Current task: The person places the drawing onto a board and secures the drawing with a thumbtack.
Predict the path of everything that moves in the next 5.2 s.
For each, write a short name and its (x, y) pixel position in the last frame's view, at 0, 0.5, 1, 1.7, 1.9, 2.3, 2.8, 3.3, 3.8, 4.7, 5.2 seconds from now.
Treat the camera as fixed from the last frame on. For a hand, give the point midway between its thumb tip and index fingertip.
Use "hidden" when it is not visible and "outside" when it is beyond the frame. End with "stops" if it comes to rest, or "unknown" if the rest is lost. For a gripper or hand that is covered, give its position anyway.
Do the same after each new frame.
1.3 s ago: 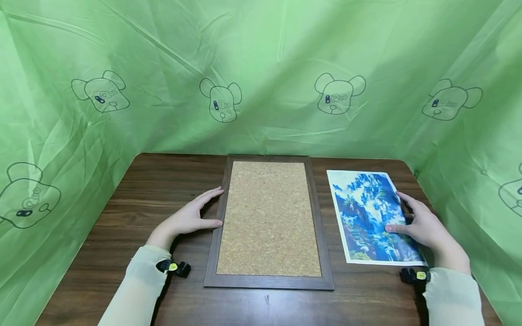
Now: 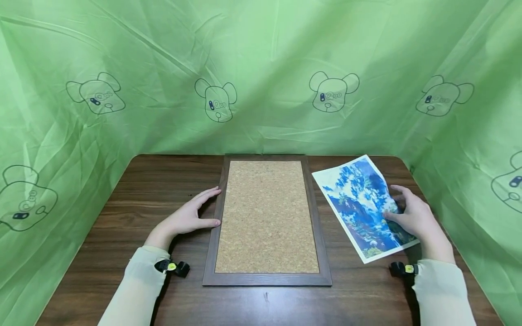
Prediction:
blue landscape drawing: (365, 207) (370, 202) (368, 199) (291, 179) (265, 175) (269, 202) (269, 213) stops
right hand: (390, 201) (390, 194) (389, 182) (308, 158) (293, 164) (294, 193) (295, 206) (293, 208) (294, 210) (310, 202) (310, 202)

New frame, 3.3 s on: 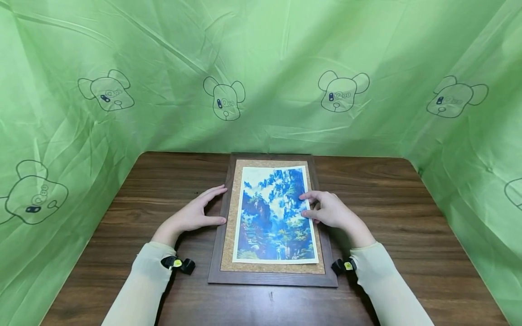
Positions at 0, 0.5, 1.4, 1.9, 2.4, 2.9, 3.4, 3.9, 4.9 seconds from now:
small thumbtack: (196, 192) (196, 192) (196, 192) (196, 192) (196, 192) (197, 191) (199, 187) (227, 177) (275, 168)
right hand: (300, 208) (300, 210) (316, 202) stops

